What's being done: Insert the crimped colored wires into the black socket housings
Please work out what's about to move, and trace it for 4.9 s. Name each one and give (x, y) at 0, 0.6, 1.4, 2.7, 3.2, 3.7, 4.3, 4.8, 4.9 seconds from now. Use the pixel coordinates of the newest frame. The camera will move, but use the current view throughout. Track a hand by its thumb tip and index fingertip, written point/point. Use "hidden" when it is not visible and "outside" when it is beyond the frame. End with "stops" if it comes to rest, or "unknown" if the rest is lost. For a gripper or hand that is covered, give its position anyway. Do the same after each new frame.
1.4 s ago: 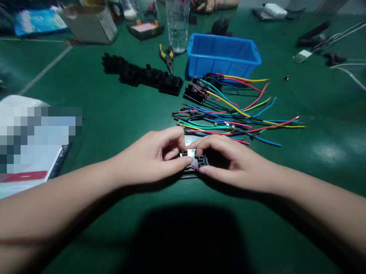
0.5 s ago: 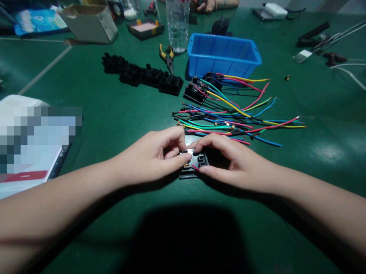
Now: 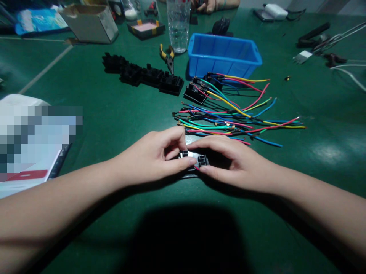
right hand: (200, 170)/(187, 152) (202, 170)/(193, 153) (201, 163)/(198, 145) (202, 164)/(196, 147) (201, 164)/(194, 149) (201, 164)/(193, 149) (201, 165)/(196, 146) (201, 165)/(199, 152) (202, 164)/(200, 152)

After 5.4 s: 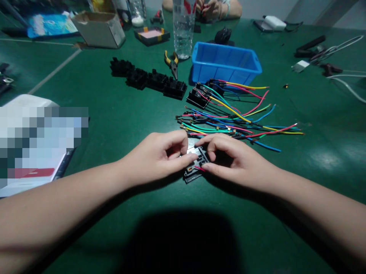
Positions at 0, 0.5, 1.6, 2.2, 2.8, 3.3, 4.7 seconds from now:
left hand: (195, 157)/(180, 159) (193, 151)/(182, 151) (194, 159)/(183, 159) (193, 159)/(183, 158) (193, 158)/(184, 157) (191, 149)/(183, 153) (194, 152)/(190, 149)
right hand: (202, 168)/(213, 166) (202, 167)/(209, 161) (210, 165)/(209, 163) (212, 164)/(210, 164) (212, 165)/(211, 164) (211, 164)/(213, 164) (207, 164)/(203, 153)

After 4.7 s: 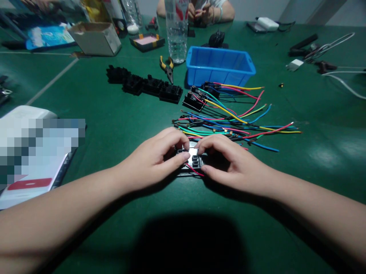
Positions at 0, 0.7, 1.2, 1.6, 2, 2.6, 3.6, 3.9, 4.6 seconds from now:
red crimped wire: (202, 175) (207, 177) (210, 177) stops
red crimped wire: (210, 137) (210, 137) (210, 137) (208, 141) (210, 141) (213, 142) (216, 147) (219, 148) (223, 146)
left hand: (190, 156)/(187, 154) (189, 155)/(186, 152) (194, 165)/(188, 150) (193, 166)/(188, 152) (194, 169)/(187, 145) (180, 146)/(180, 141) (182, 152)/(183, 152) (183, 153)/(185, 153) (182, 149)/(181, 149)
right hand: (204, 168)/(199, 157) (211, 156)/(210, 154) (217, 144)/(212, 143) (214, 146)/(208, 144) (214, 145)/(209, 144) (220, 145)/(214, 147) (215, 154)/(202, 152) (216, 154)/(202, 155) (215, 153)/(204, 149)

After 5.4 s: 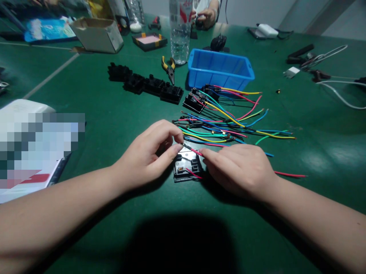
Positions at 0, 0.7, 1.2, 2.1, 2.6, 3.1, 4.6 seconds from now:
red crimped wire: (200, 177) (200, 177) (200, 177) (200, 177) (190, 171) (200, 177) (196, 174)
red crimped wire: (229, 161) (227, 165) (227, 157) (263, 152) stops
left hand: (178, 146)/(181, 145) (179, 154)/(180, 154) (178, 164)/(181, 167) (182, 166)/(188, 169) (192, 174)/(192, 154) (183, 168)/(195, 156) (192, 171)/(195, 153)
right hand: (208, 163)/(202, 157) (206, 166)/(203, 162) (209, 162)/(201, 157) (208, 168)/(192, 163) (208, 167)/(196, 162) (212, 163)/(198, 158) (207, 168)/(203, 167)

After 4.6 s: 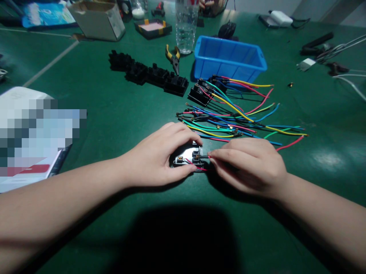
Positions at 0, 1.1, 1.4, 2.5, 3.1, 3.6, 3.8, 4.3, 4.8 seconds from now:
red crimped wire: (202, 169) (201, 168) (189, 162) stops
red crimped wire: (278, 149) (274, 150) stops
right hand: (213, 163)/(210, 162) (212, 165)/(206, 162) (213, 164)/(200, 159) (214, 165)/(200, 160) (212, 165)/(204, 164) stops

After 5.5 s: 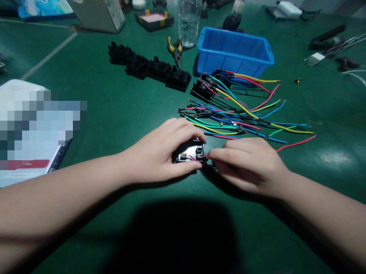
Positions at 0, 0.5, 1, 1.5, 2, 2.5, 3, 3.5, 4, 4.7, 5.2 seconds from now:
red crimped wire: (192, 158) (202, 164) (203, 165) (204, 165) (203, 165) (214, 171) stops
red crimped wire: (279, 150) (280, 149) (279, 148) (278, 150) (278, 149) (277, 150) (278, 150) (286, 150) (266, 157) stops
left hand: (201, 167)/(204, 145) (186, 152)/(201, 159) (188, 156)/(205, 161) (187, 150)/(204, 159) (189, 154)/(203, 162) (187, 144)/(186, 152) (185, 134)/(181, 142) (178, 125)/(177, 134) (180, 126)/(174, 134) (174, 131)/(172, 134) (172, 134)/(172, 134)
right hand: (216, 165)/(207, 161) (218, 165)/(209, 161) (218, 164)/(210, 163) (218, 163)/(214, 167) (218, 164)/(215, 168) (218, 165)/(213, 165) (217, 165)/(212, 166) (218, 163)/(211, 164) (236, 138)/(229, 140) (227, 139)/(222, 140) (228, 138)/(223, 140)

